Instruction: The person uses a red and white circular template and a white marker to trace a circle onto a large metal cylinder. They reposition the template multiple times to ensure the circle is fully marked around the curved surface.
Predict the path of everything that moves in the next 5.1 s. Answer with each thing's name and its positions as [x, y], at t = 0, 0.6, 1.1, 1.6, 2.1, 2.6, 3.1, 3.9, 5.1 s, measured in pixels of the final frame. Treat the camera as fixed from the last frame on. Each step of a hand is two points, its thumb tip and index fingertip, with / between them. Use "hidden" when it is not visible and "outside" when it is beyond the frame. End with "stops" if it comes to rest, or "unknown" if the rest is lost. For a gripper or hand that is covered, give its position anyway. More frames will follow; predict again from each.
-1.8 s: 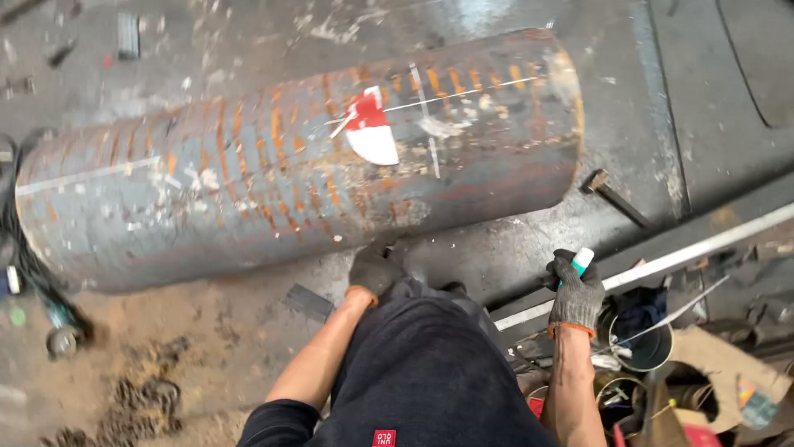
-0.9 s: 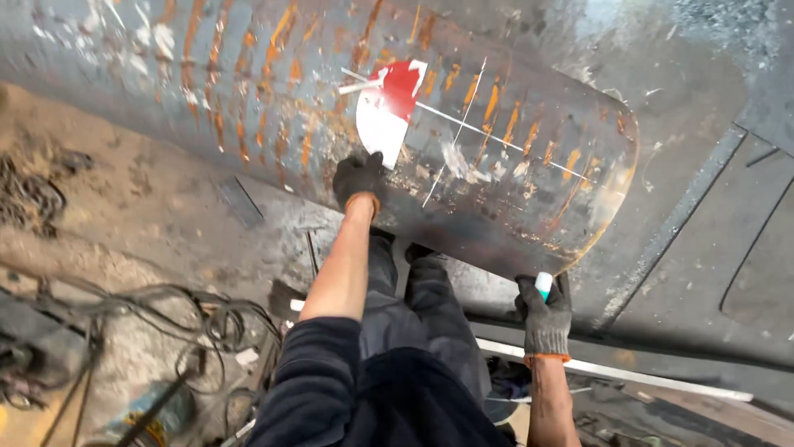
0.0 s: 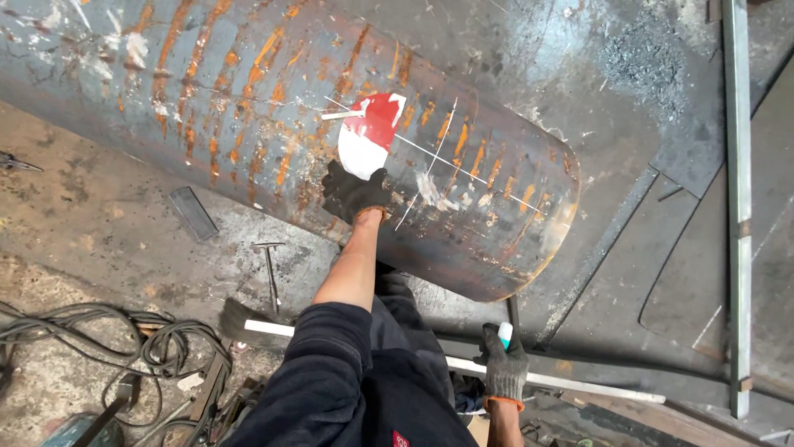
red and white semicircular template: [370, 134] [400, 148] [423, 151] [421, 145] [415, 141] stops
white marker with teal band: [505, 335] [514, 345] [611, 284] [553, 156] [444, 115] stops
left hand: [383, 168]/[330, 167] [399, 193]/[364, 172] [428, 191]/[394, 173] [432, 183]/[395, 179] [421, 180]/[393, 177] [421, 175]/[393, 174] [422, 176]/[394, 174] [409, 193]/[399, 180] [409, 192]/[402, 178]
right hand: [489, 330]/[491, 324] [500, 341]/[500, 336] [596, 280]/[595, 280] [536, 157]/[541, 145] [440, 116]/[435, 108] stops

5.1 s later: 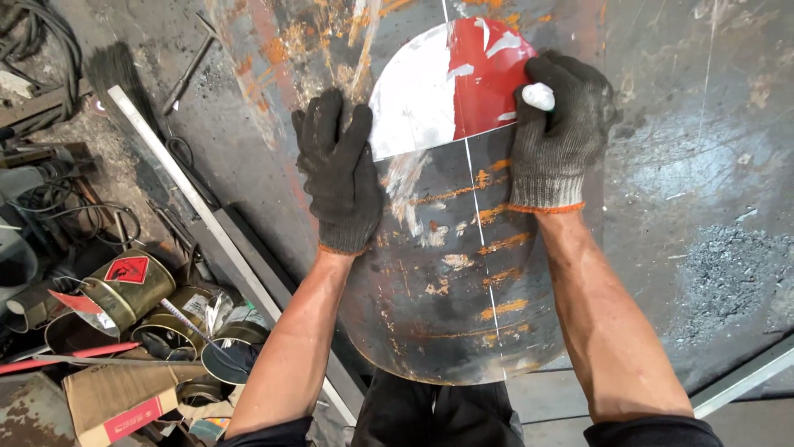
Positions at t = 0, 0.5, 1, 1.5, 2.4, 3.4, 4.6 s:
red and white semicircular template: [450, 83] [451, 84] [455, 82] [454, 91] [469, 83] [466, 84] [442, 76]
white marker with teal band: [538, 97] [539, 98] [539, 98] [537, 101] [585, 100] [566, 103] [601, 78]
left hand: [360, 145]/[366, 112] [360, 145]/[366, 113] [368, 145]/[371, 108] [386, 138]/[381, 72] [413, 111]/[464, 83] [415, 115]/[461, 86] [500, 98]/[457, 76]
right hand: [533, 87]/[538, 64] [531, 85]/[537, 63] [530, 87]/[537, 65] [531, 94]/[535, 74] [566, 87]/[582, 70] [557, 91]/[562, 77] [575, 69]/[580, 48]

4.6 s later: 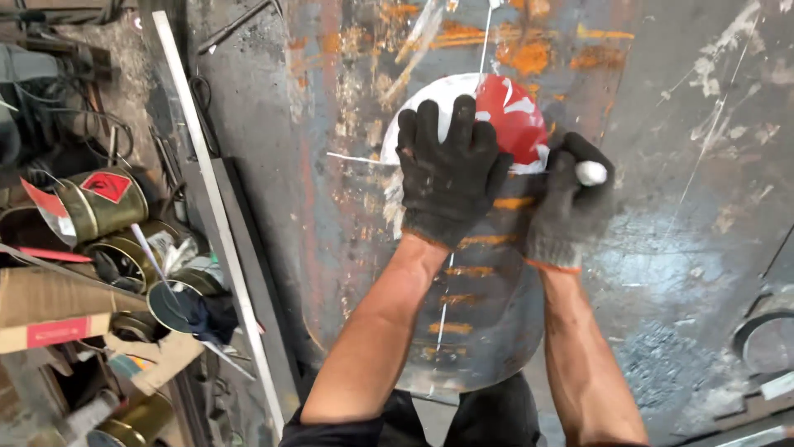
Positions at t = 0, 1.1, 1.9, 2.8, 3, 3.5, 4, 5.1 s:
white marker with teal band: [588, 174] [544, 74] [549, 74] [552, 82] [557, 78] [565, 83] [572, 88] [589, 107]
right hand: [571, 160]/[580, 145] [513, 79]/[522, 53] [517, 79]/[525, 55] [524, 82]/[531, 58] [526, 80]/[534, 57] [532, 86]/[544, 62] [542, 89]/[553, 65] [558, 105]/[569, 86]

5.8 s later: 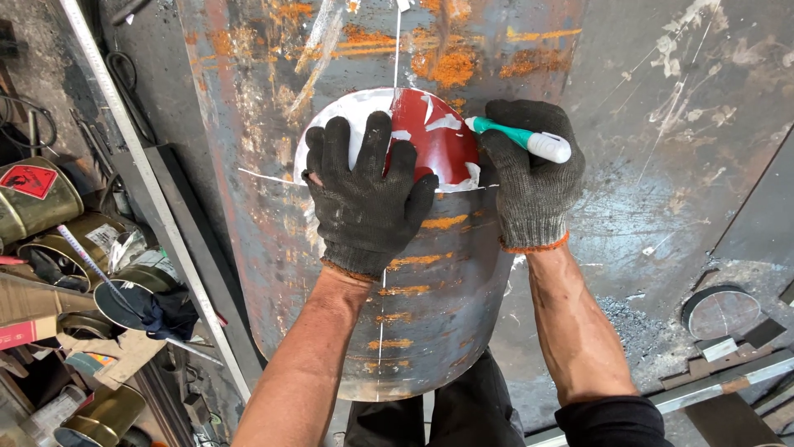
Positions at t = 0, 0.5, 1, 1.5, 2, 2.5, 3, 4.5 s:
red and white semicircular template: [390, 139] [390, 141] [390, 140] [391, 139] [393, 138] [394, 139] [396, 139] [361, 176]
white marker with teal band: [520, 137] [525, 149] [532, 159] [533, 171] [532, 179] [531, 187] [529, 199] [238, 169]
left hand: [428, 180]/[405, 146] [429, 180]/[405, 148] [431, 179]/[407, 148] [429, 181]/[406, 148] [431, 178]/[406, 148] [428, 179]/[407, 148] [432, 180]/[409, 148] [397, 178]/[390, 151]
right hand: [489, 131]/[502, 113] [495, 142]/[509, 122] [501, 153]/[517, 134] [505, 161]/[519, 145] [504, 172]/[520, 155] [504, 181]/[517, 163] [503, 193]/[516, 176] [243, 205]/[223, 180]

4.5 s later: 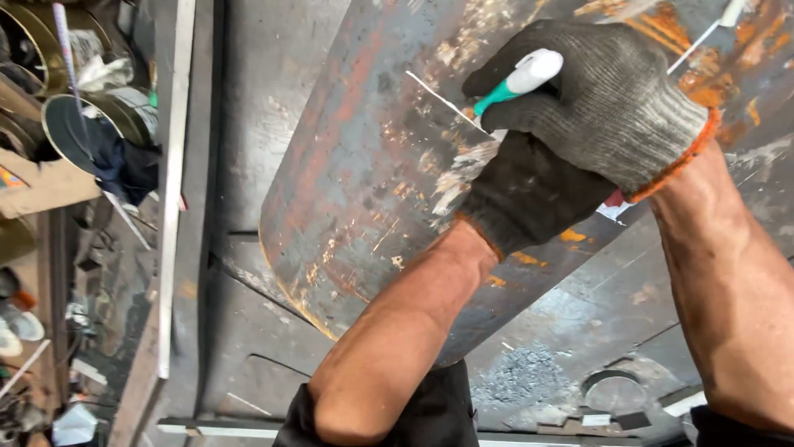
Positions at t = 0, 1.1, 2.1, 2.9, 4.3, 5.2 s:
red and white semicircular template: [564, 155] [561, 145] [560, 141] [556, 138] [570, 132] [581, 131]
white marker with teal band: [516, 83] [501, 85] [519, 71] [547, 51] [658, 34] [724, 59]
left hand: [611, 178]/[626, 150] [602, 176]/[616, 157] [601, 164]/[606, 154] [619, 162]/[601, 146] [592, 171]/[600, 152] [605, 184]/[605, 155]
right hand: [486, 123]/[480, 83] [474, 120]/[475, 86] [490, 109]/[490, 76] [513, 86]/[516, 55] [615, 67]/[613, 45] [675, 77]/[676, 54]

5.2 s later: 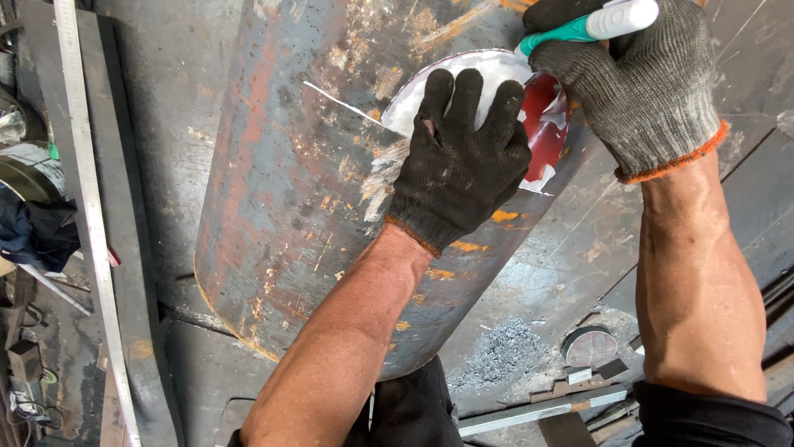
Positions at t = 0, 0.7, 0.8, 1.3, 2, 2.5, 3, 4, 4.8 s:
red and white semicircular template: [484, 115] [491, 115] [490, 117] [494, 116] [517, 125] [522, 146] [493, 263] [533, 373] [470, 221]
white marker with teal band: [587, 27] [626, 54] [626, 58] [673, 90] [537, 270] [541, 281] [542, 269] outside outside
left hand: [517, 163]/[511, 135] [521, 164]/[517, 126] [520, 168]/[515, 130] [521, 173]/[514, 137] [535, 183]/[555, 108] [529, 206]/[583, 86] [483, 262]/[466, 231] [512, 406]/[501, 379] [465, 261]/[456, 244]
right hand: [549, 51]/[545, 28] [588, 73]/[586, 45] [589, 77]/[587, 52] [621, 103]/[639, 68] [549, 272]/[533, 245] [551, 279]/[537, 250] [548, 266]/[533, 247] outside outside

